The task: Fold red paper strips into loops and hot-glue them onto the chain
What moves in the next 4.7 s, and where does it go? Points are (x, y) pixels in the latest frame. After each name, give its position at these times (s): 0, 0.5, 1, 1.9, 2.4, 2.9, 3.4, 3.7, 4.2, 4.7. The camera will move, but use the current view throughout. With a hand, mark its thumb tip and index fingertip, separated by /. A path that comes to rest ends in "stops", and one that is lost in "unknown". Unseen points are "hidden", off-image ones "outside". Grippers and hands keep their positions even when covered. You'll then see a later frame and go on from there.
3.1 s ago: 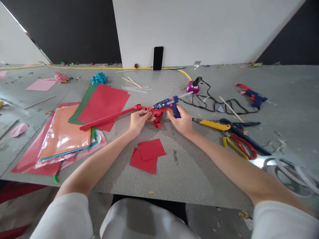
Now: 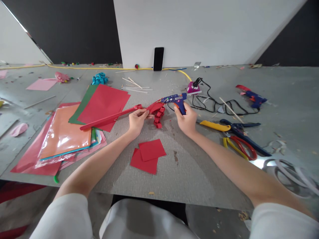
short red paper strip: (155, 107) (155, 106) (155, 105) (160, 106) (164, 110) (167, 115) stops
left hand: (149, 110)/(148, 111) (149, 109)/(148, 111) (149, 109)/(147, 111) (152, 110)/(150, 112) (156, 113)/(153, 114) (158, 117)/(155, 117) (158, 118)/(155, 118) (161, 118)/(158, 117) stops
right hand: (175, 107)/(176, 108) (177, 106)/(177, 108) (178, 105)/(179, 108) (181, 101)/(194, 98) (169, 112)/(167, 110) (164, 121)/(164, 110) (164, 120)/(163, 115) (165, 119)/(163, 115) (164, 119)/(162, 117) (164, 118)/(164, 115)

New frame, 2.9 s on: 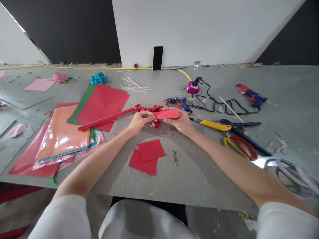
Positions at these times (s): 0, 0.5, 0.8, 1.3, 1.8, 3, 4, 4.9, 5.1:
left hand: (157, 117)/(154, 117) (158, 118)/(154, 117) (160, 118)/(157, 117) (161, 121)/(159, 117) (161, 120)/(158, 118) (161, 119)/(158, 119) (161, 118)/(157, 120) (160, 120)/(158, 120) (160, 121)/(160, 121)
right hand: (163, 121)/(164, 110) (163, 120)/(162, 114) (164, 119)/(163, 114) (163, 119)/(161, 117) (163, 118)/(163, 115) (164, 117)/(163, 116) (166, 115)/(163, 114) (165, 115)/(164, 118) (163, 117)/(163, 120)

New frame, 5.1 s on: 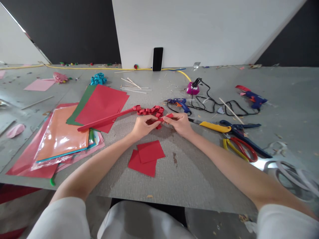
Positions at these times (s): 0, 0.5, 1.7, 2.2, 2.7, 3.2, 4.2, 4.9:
right hand: (163, 118)/(162, 121) (163, 118)/(162, 120) (166, 114)/(165, 116) (162, 120)/(162, 120) (166, 113)/(166, 117) (176, 106)/(170, 112) (166, 114)/(165, 116) (167, 111)/(167, 115)

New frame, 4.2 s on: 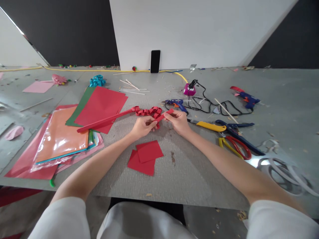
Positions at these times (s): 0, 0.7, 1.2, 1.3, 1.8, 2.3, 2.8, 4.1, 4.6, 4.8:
right hand: (164, 115)/(163, 116) (165, 112)/(165, 116) (163, 114)/(163, 117) (164, 113)/(163, 116) (165, 112)/(164, 115) (166, 111)/(165, 113) (167, 111)/(166, 112) (171, 108)/(173, 115) (166, 113)/(165, 109) (167, 114)/(164, 114)

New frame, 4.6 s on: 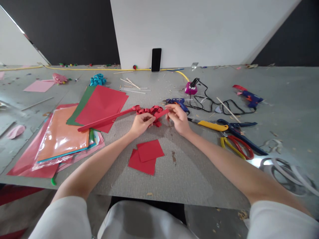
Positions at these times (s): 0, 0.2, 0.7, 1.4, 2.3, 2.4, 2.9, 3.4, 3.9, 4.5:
short red paper strip: (161, 114) (162, 114) (162, 117) (163, 116) (166, 119) (167, 119) (164, 118) (164, 117) (170, 118) (165, 119)
left hand: (157, 118)/(154, 121) (157, 118)/(154, 122) (159, 120)/(157, 124) (158, 119)/(156, 125) (160, 121)/(158, 127) (160, 121)/(157, 128) (160, 121)/(157, 128) (159, 120)/(157, 125) (161, 123)/(157, 131) (160, 122)/(157, 129)
right hand: (167, 112)/(165, 108) (168, 113)/(165, 113) (162, 117)/(161, 119) (167, 112)/(167, 119) (161, 120)/(161, 125) (161, 119)/(161, 125) (166, 113)/(165, 123) (170, 109)/(166, 120) (163, 117)/(158, 122) (171, 108)/(167, 121)

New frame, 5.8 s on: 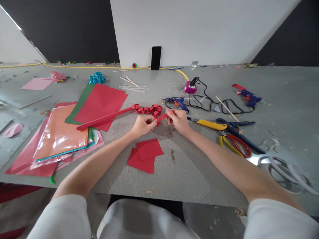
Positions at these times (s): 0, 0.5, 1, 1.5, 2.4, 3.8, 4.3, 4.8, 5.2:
short red paper strip: (162, 118) (161, 117) (160, 116) (161, 117) (163, 113) (164, 114) (164, 119) (163, 125) (159, 127)
left hand: (157, 120)/(153, 127) (154, 117)/(152, 123) (159, 117)/(156, 122) (158, 117)/(155, 123) (157, 121)/(158, 119) (151, 111)/(151, 113) (155, 114)/(154, 116) (155, 116)/(155, 117) (153, 116)/(154, 115)
right hand: (166, 109)/(168, 121) (166, 110)/(166, 122) (166, 111)/(167, 123) (164, 114)/(162, 121) (167, 109)/(168, 113) (162, 113)/(162, 112) (159, 118)/(159, 118) (158, 126)/(153, 126) (155, 132)/(150, 126)

